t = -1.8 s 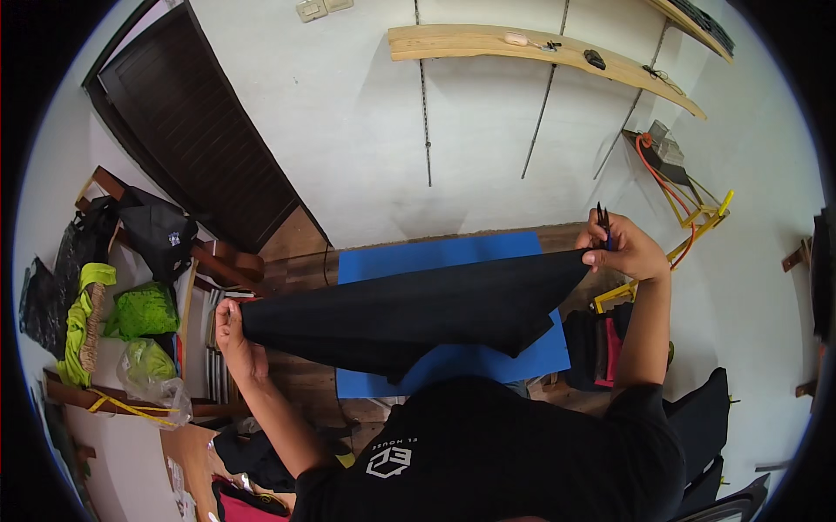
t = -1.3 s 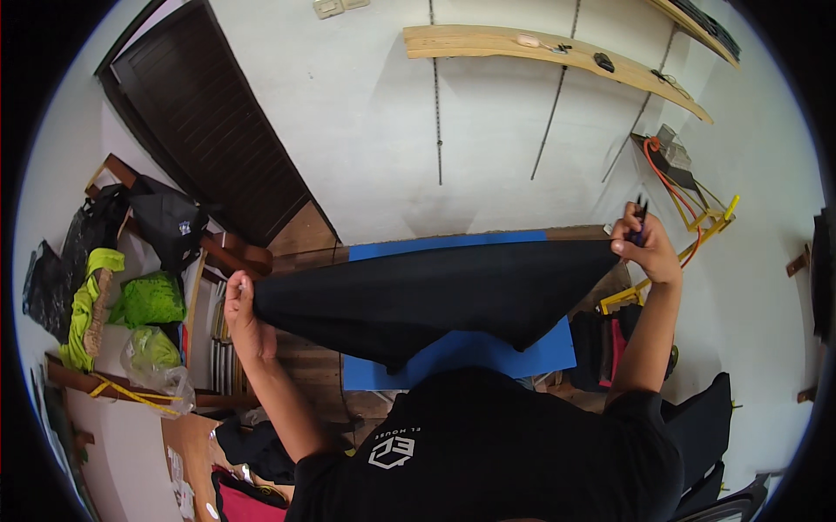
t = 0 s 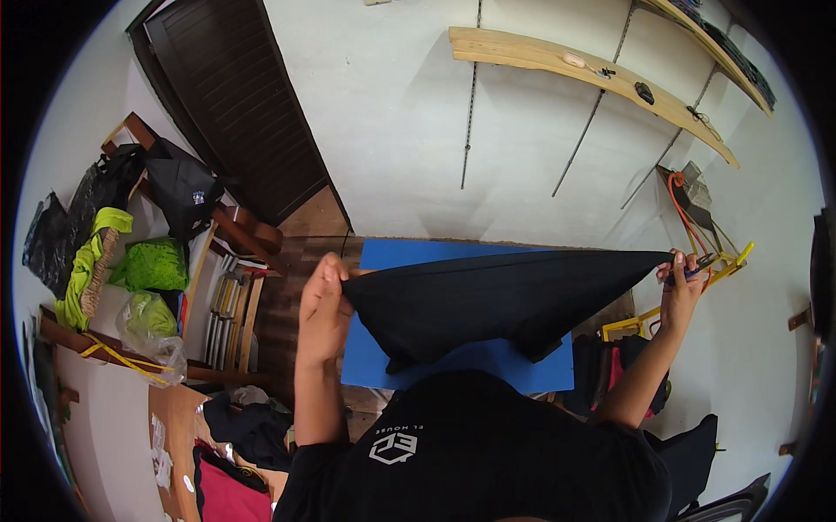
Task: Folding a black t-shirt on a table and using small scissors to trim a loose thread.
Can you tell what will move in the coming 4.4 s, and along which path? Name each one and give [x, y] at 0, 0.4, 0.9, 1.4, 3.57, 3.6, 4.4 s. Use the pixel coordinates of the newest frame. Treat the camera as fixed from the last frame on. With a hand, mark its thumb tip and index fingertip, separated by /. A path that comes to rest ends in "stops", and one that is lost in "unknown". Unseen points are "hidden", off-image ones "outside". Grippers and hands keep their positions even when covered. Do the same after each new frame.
black t-shirt: [483, 298] [491, 303] [505, 309] [485, 319] [477, 328] [478, 327] [467, 333]
small blue-handled scissors: [692, 269] [682, 278] [666, 283] [509, 317] [534, 318] [532, 320] [530, 298]
left hand: [326, 264]/[346, 278] [360, 266]/[380, 276] [419, 288]/[430, 268] [467, 289]/[485, 268] [450, 304]/[470, 282] [451, 304]/[471, 281] [447, 307]/[461, 280]
right hand: [680, 255]/[684, 263] [669, 266]/[671, 275] [654, 272]/[659, 283] [496, 328]/[515, 315] [494, 301]/[503, 294] [493, 303]/[503, 293] [494, 299]/[526, 297]

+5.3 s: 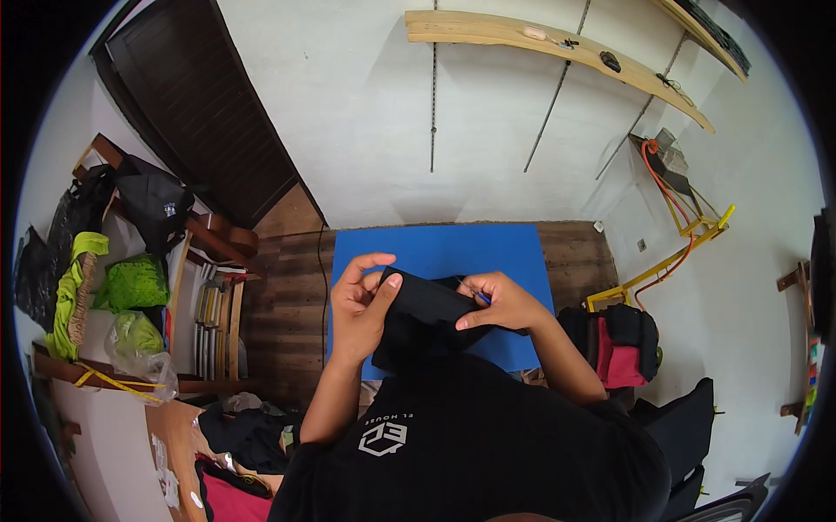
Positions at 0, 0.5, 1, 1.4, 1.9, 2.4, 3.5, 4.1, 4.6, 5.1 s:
black t-shirt: [425, 320] [416, 321] [423, 315] [450, 317] [481, 431] [454, 426] [470, 268] [515, 262] [597, 341] [503, 390]
small blue-handled scissors: [478, 296] [481, 311] [506, 306] hidden hidden hidden [604, 214] [661, 226] hidden hidden
left hand: [396, 277]/[392, 258] [363, 273]/[353, 259] [337, 269]/[326, 258] [270, 327]/[243, 328] [184, 517]/[178, 490] [184, 469]/[191, 475] [236, 263]/[228, 261] [211, 279]/[198, 279] [149, 462]/[138, 464] [177, 452]/[163, 454]
right hand: [457, 324]/[466, 308] [464, 321]/[474, 314] [486, 321]/[499, 310] [574, 329]/[591, 313] [714, 452]/[714, 441] [671, 443]/[656, 421] [582, 224]/[582, 229] [646, 229]/[638, 227] [775, 364]/[774, 374] [653, 240]/[657, 243]

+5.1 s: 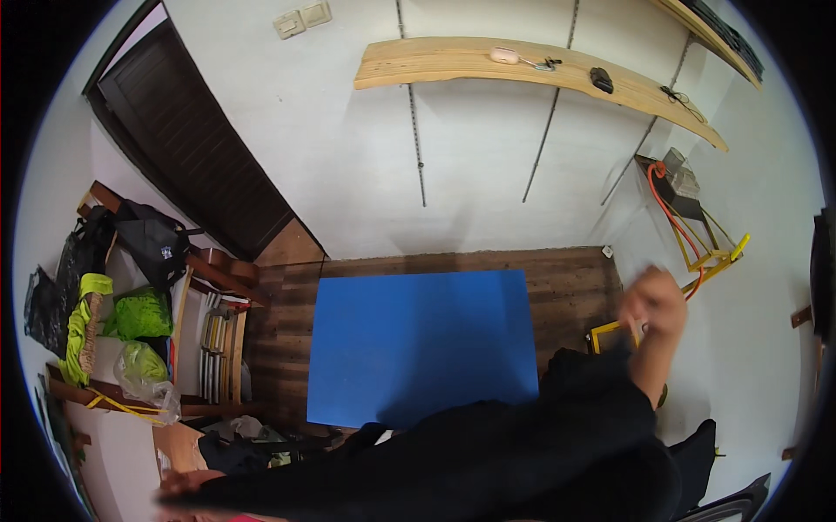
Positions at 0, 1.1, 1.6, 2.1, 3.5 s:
black t-shirt: [451, 463] [341, 399] [415, 297] [271, 484] [409, 346]
left hand: [161, 488]/[152, 487] [323, 369]/[299, 333] [329, 352]/[324, 343] [123, 380]/[122, 373] [330, 394]/[310, 387]
right hand: [634, 317]/[641, 315] [320, 393]/[325, 358] [526, 67]/[537, 87] unknown

